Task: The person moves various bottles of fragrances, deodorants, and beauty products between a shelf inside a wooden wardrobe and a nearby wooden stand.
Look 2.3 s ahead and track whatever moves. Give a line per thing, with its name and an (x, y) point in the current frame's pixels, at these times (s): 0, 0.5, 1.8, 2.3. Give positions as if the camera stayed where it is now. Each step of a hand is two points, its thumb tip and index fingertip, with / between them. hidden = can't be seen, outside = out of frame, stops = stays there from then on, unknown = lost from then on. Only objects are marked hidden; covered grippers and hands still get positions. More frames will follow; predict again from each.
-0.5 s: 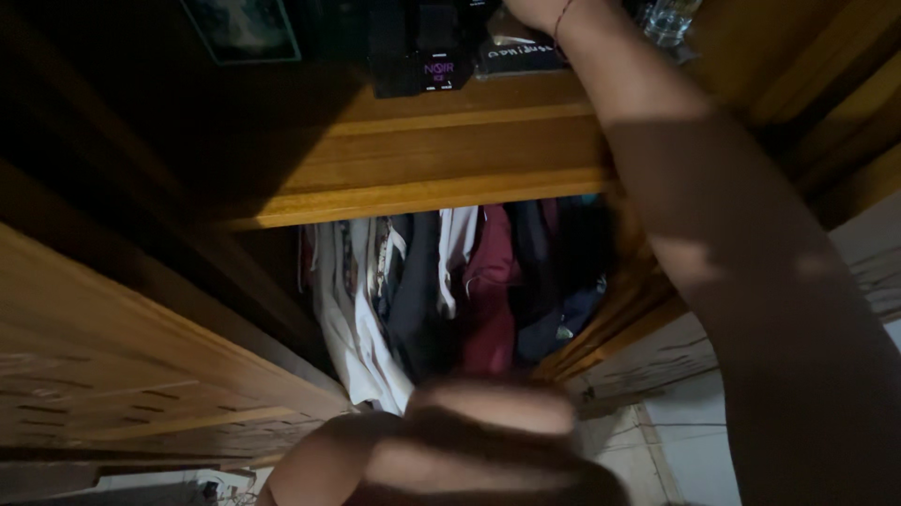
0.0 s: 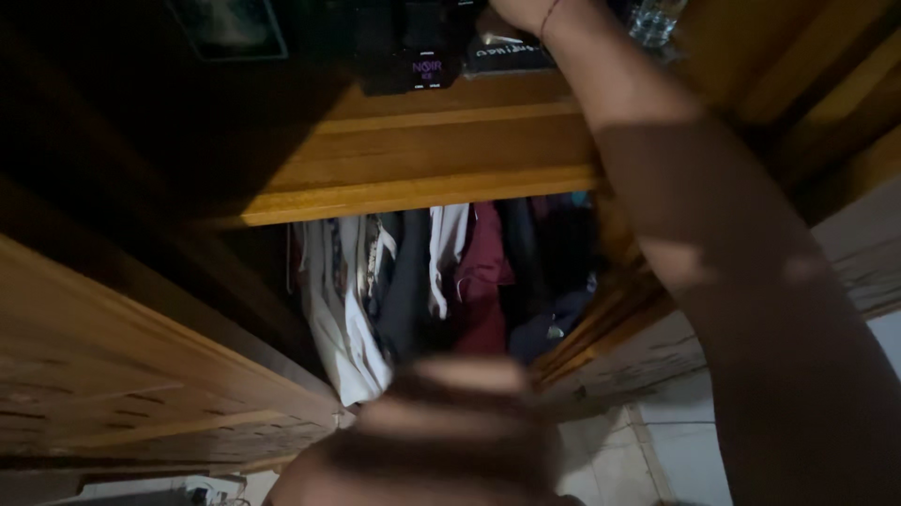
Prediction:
left hand: outside (424, 174)/(448, 81) outside outside

